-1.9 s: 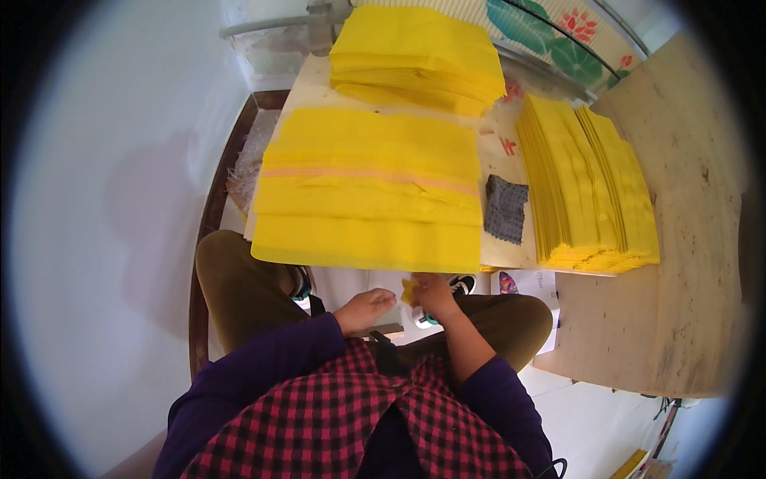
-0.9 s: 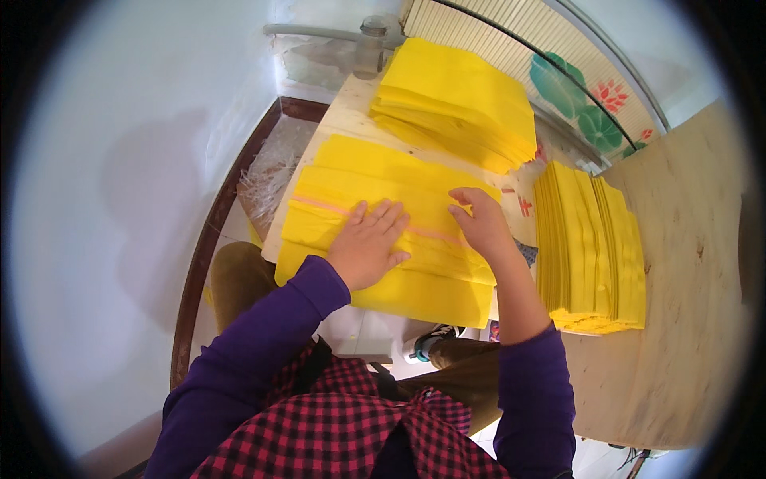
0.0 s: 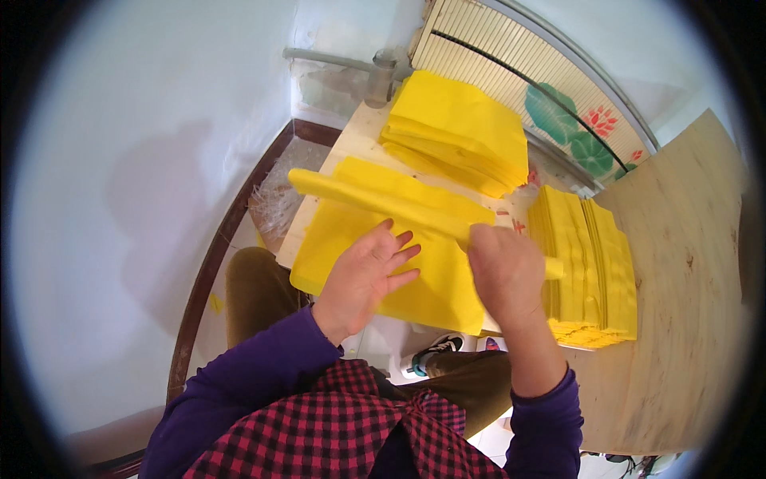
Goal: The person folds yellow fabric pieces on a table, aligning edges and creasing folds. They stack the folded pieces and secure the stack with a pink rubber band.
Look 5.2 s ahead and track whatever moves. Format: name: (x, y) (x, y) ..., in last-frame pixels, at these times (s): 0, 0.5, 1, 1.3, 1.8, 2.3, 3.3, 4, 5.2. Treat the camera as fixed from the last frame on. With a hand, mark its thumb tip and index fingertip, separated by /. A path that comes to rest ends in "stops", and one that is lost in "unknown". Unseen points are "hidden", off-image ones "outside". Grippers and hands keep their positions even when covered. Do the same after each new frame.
folded yellow fabric bundle with pink stripe: (419, 218) (393, 222) (462, 228) (511, 202) (569, 272) (511, 279) (571, 267) (553, 268) (577, 271)
left hand: (382, 235)/(401, 228) (365, 229)/(383, 211) (455, 255)/(468, 226) (552, 316)/(553, 268) (542, 246)/(545, 235) (506, 233)/(515, 231) (577, 200)/(575, 202) (558, 208)/(559, 194) (586, 308)/(597, 315)
right hand: (472, 256)/(475, 245) (446, 342)/(469, 315) (477, 324)/(505, 285) (522, 330)/(551, 288) (570, 335)/(570, 307) (527, 346)/(522, 325) (598, 317)/(601, 310) (594, 330)/(598, 324) (590, 327)/(583, 327)

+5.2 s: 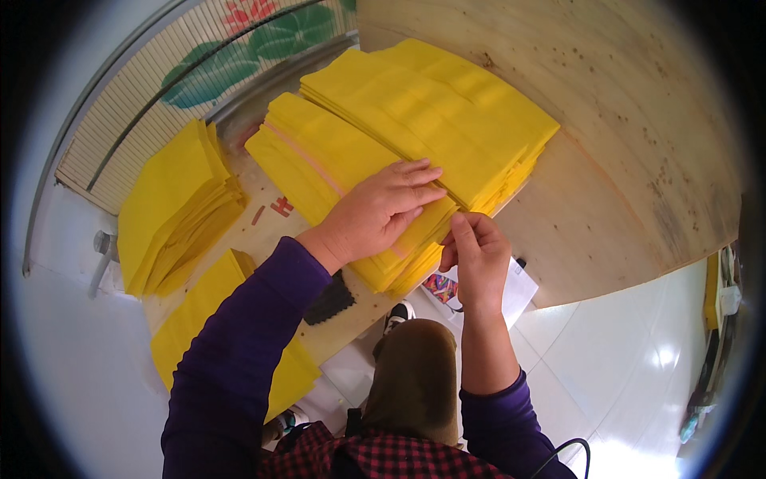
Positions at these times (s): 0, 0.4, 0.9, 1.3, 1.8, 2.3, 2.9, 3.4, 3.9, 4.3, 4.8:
left hand: (416, 207)/(443, 194) (423, 224)/(450, 210) (423, 227)/(451, 214) stops
right hand: (457, 215)/(448, 224) (456, 217)/(447, 225) (459, 225)/(448, 233) (456, 222)/(447, 233) (457, 229)/(447, 236) (453, 232)/(447, 240) (444, 238)/(439, 245) (436, 243)/(431, 250) (422, 281)/(419, 287) (356, 374)/(356, 368) (453, 233)/(452, 234)

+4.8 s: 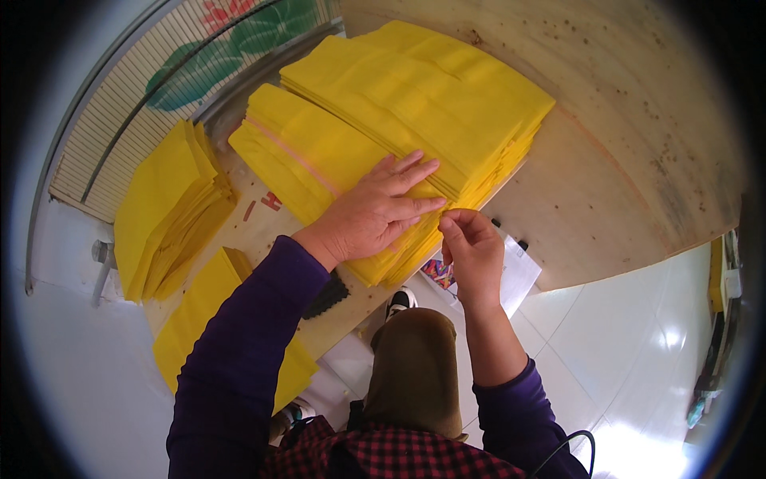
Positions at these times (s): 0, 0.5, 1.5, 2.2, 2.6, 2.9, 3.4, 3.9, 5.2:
left hand: (413, 215)/(443, 203) (414, 216)/(442, 205) (412, 217)/(441, 204) (393, 192)/(418, 182) (387, 187)/(410, 177) (384, 189)/(407, 179) (399, 203)/(426, 192) (409, 209)/(438, 197) (413, 206)/(442, 193)
right hand: (446, 218)/(445, 219) (446, 210)/(445, 215) (449, 210)/(450, 212) (410, 360)/(419, 352) (411, 358)/(419, 350) (406, 359)/(414, 351) (398, 387)/(395, 378) (445, 234)/(445, 233) (402, 309)/(408, 307)

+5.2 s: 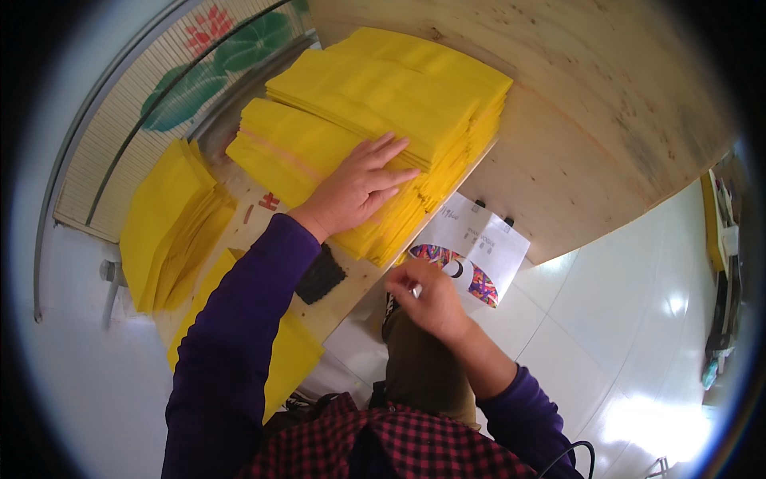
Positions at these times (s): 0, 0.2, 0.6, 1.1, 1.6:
left hand: (392, 188)/(416, 173) (393, 184)/(416, 166) (232, 158)/(233, 142) (245, 150)/(260, 138) (217, 197)/(224, 180)
right hand: (394, 281)/(400, 280) (400, 306)/(406, 304) (407, 300)/(414, 302) stops

